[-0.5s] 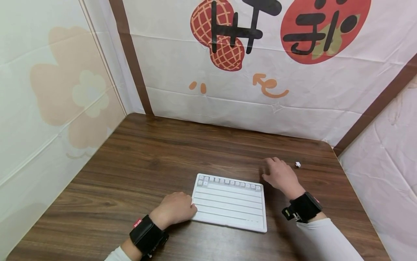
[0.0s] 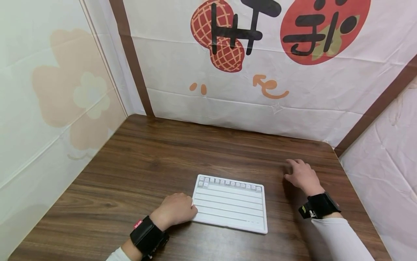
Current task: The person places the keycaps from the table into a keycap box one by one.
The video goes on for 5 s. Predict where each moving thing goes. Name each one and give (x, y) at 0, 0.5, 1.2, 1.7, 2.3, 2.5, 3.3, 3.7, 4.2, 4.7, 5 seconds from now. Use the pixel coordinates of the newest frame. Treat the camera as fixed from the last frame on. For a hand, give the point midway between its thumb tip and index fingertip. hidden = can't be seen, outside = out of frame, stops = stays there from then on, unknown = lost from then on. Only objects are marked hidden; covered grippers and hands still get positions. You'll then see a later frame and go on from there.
small white keycap: (298, 166) (298, 166) (296, 163) (297, 164) (281, 162) (265, 167) (211, 186) stops
right hand: (277, 168) (284, 166) (283, 162) (288, 165) (270, 162) (254, 166) (204, 185) stops

